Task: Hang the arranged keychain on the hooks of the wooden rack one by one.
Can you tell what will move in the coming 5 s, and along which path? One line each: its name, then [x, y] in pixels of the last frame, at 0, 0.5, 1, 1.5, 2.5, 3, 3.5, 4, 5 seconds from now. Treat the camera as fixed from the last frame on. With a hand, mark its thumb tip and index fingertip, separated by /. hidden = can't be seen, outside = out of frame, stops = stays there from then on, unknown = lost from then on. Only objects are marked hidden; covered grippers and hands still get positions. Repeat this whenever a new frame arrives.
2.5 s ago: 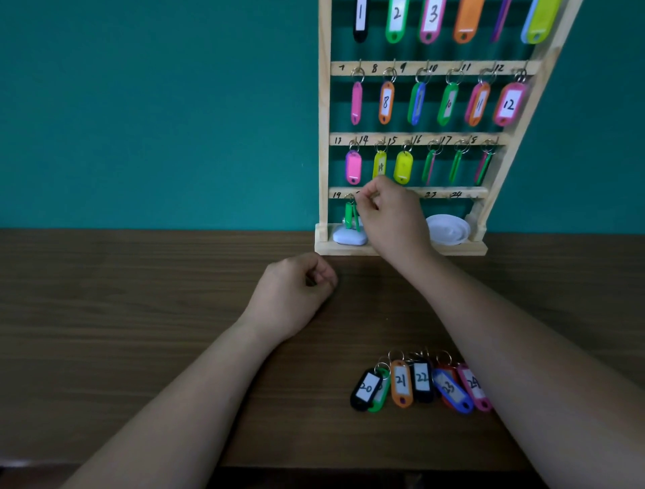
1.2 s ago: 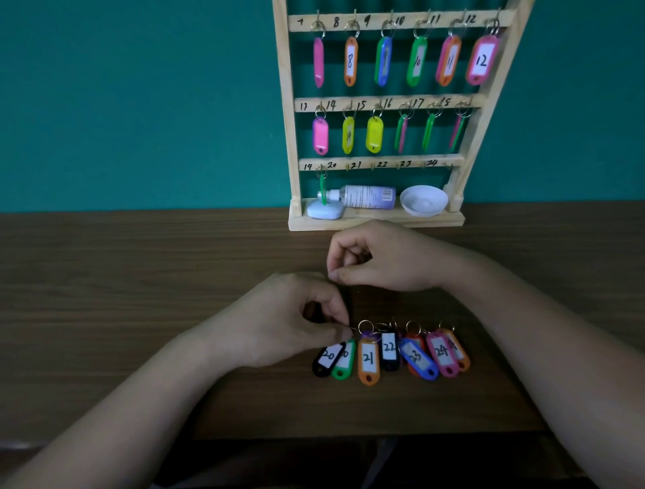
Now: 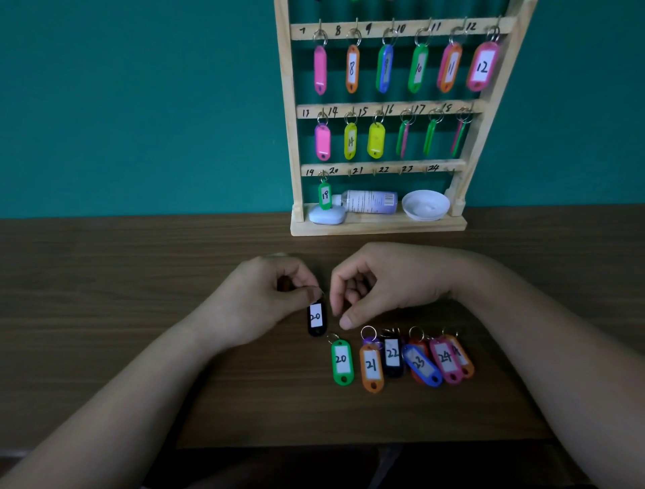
black key tag numbered 20: [316, 317] [312, 309] [314, 297] [341, 236] [354, 191] [359, 293] stops
green key tag numbered 20: [342, 362] [340, 359] [338, 250] [357, 219] [373, 219] [372, 218] [364, 194] [349, 186] [351, 195]
left hand: [317, 292]/[317, 294] [312, 287]/[310, 289] [319, 273]/[315, 277] [330, 216]/[333, 219] [342, 168]/[342, 178] [355, 192]/[364, 195] [350, 174]/[353, 178] [337, 164]/[340, 181] [338, 170]/[343, 182]
right hand: [343, 323]/[336, 311] [335, 337]/[328, 329] [348, 242]/[351, 241] [366, 217]/[368, 218] [370, 203]/[374, 207] [373, 199]/[373, 204] [381, 190]/[377, 194] [368, 270]/[373, 270] [375, 287]/[376, 280]

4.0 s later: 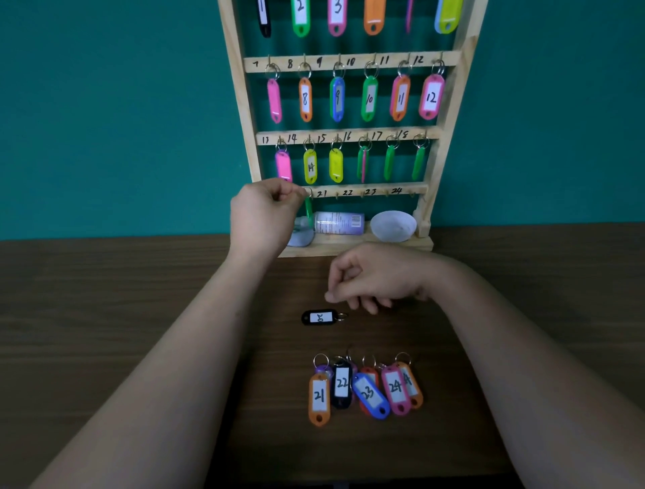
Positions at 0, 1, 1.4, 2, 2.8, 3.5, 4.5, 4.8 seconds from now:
black key tag numbered 20: [319, 318] [319, 315] [322, 291] [336, 250] [315, 214] [313, 219] stops
left hand: [299, 189]/[301, 205] [300, 194]/[306, 205] [308, 204]/[301, 218] [328, 235]/[326, 237] [301, 193]/[304, 204] [308, 267]/[301, 273] [329, 380]/[316, 358] [330, 383]/[315, 362]
right hand: [328, 295]/[334, 294] [334, 311]/[338, 304] [328, 275]/[331, 274] [338, 227]/[338, 238] [330, 234]/[338, 249] [326, 334]/[325, 326] [327, 349]/[322, 336] [325, 353]/[323, 339]

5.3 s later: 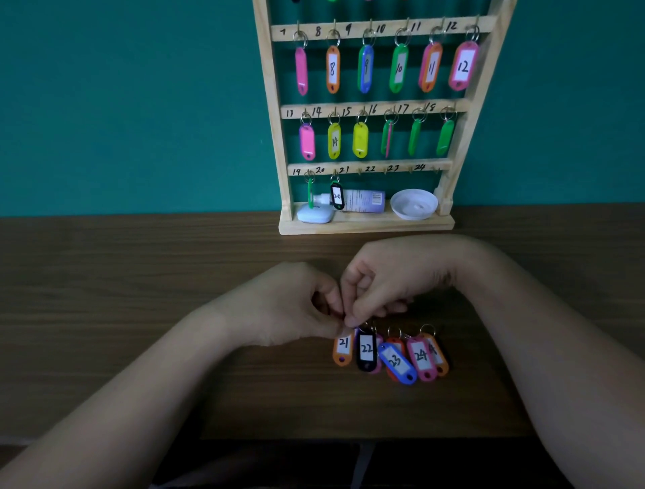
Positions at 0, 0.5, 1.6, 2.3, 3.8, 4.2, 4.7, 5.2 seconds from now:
orange key tag numbered 21: [344, 345] [346, 332] [336, 247] [367, 187] [353, 185] stops
purple key tag: hidden [357, 325] hidden [329, 234] [337, 233] [363, 192] [357, 191] [357, 191]
left hand: [351, 330]/[341, 317] [346, 313]/[336, 304] [328, 225]/[329, 228] [323, 214]/[323, 221] [325, 214]/[329, 216] [344, 251]/[343, 255] [349, 273]/[349, 270] [371, 306]/[359, 305]
right hand: [350, 319]/[353, 312] [349, 304]/[347, 304] [341, 235]/[342, 224] [374, 164]/[369, 170] [343, 211]/[345, 217] [372, 172]/[368, 177] [375, 167]/[377, 171] [371, 282]/[381, 286]

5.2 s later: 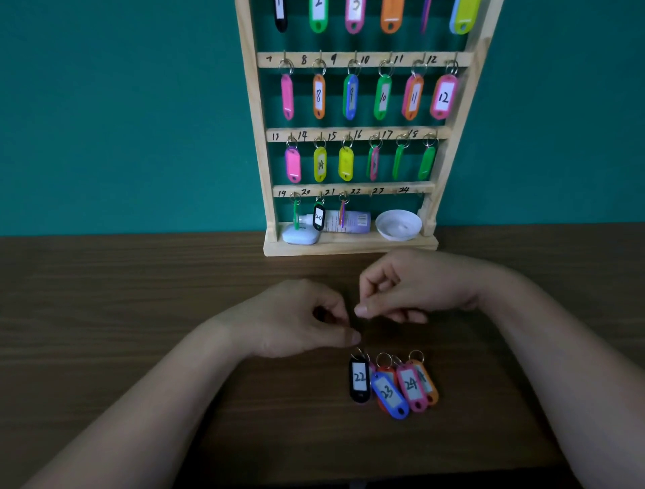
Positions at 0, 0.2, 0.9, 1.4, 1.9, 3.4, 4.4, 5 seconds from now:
black key tag numbered 22: [359, 379] [359, 379] [336, 352] [345, 318] [363, 299] [353, 234] [371, 213] [371, 213]
pink key tag: [372, 371] [372, 371] [365, 347] [371, 245] [373, 210] [369, 204] hidden hidden
left hand: [359, 333]/[347, 331] [363, 337]/[343, 341] [351, 320]/[347, 323] [350, 292]/[349, 297] [364, 277]/[365, 281] [339, 231]/[340, 240] [368, 321]/[362, 320] [366, 358]/[365, 358]
right hand: [359, 308]/[369, 312] [363, 347]/[369, 340] [363, 316]/[364, 319] [378, 228]/[376, 232] [381, 193]/[377, 194] [362, 216]/[361, 225] [357, 266]/[365, 273] [386, 349]/[382, 343]

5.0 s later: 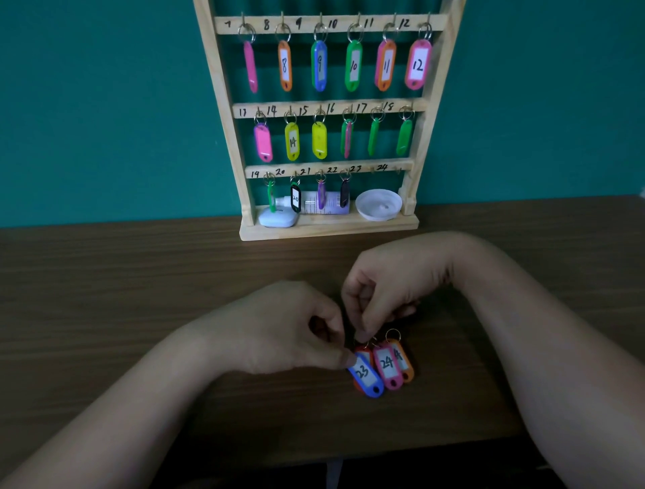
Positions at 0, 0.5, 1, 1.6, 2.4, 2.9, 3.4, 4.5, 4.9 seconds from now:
blue key tag numbered 23: [365, 375] [348, 347] [342, 302] [352, 286] [315, 241] [372, 191] [362, 205] [355, 206] [361, 203]
red key tag numbered 23: [364, 358] [358, 328] [358, 210] [372, 189] [368, 183] stops
left hand: [342, 339]/[342, 338] [333, 323]/[337, 319] [331, 279]/[330, 280] [348, 263]/[347, 266] [310, 219]/[310, 222] [347, 267]/[346, 268] [367, 293]/[365, 290] [362, 291]/[363, 290] [340, 270]/[340, 271]
right hand: [363, 328]/[360, 323] [353, 302]/[352, 302] [365, 195]/[366, 202] [381, 166]/[379, 170] [325, 221]/[325, 225] [383, 175]/[376, 179] [380, 172]/[377, 179] [358, 209]/[362, 212] [368, 196]/[371, 205]

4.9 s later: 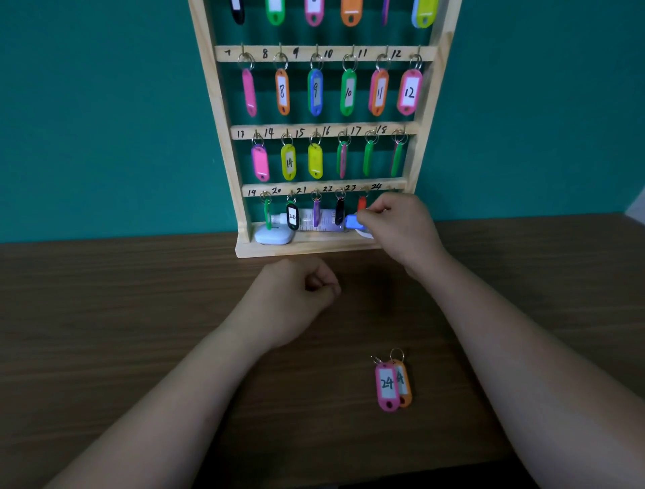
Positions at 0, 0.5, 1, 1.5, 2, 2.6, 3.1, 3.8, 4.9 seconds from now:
blue key tag numbered 23: [355, 222] [323, 241] [316, 260] [345, 236] [370, 215] [367, 210] [362, 210] stops
orange key tag numbered 24: [403, 383] [403, 383] [403, 383] [403, 383] [403, 383] [403, 383] [403, 383] [403, 383] [401, 360]
left hand: [335, 288]/[335, 289] [306, 252]/[303, 250] [302, 249]/[302, 254] [298, 242]/[299, 251] [304, 254]/[309, 260] [313, 263]/[315, 269] [321, 277]/[322, 281] [370, 339]/[364, 333] [382, 358]/[373, 351]
right hand: [362, 215]/[365, 224] [330, 236]/[334, 245] [314, 255]/[314, 238] [315, 251]/[309, 247] [365, 198]/[363, 203] [366, 193]/[365, 209] [360, 214]/[376, 228] [378, 325]/[374, 324] [387, 332]/[380, 328]

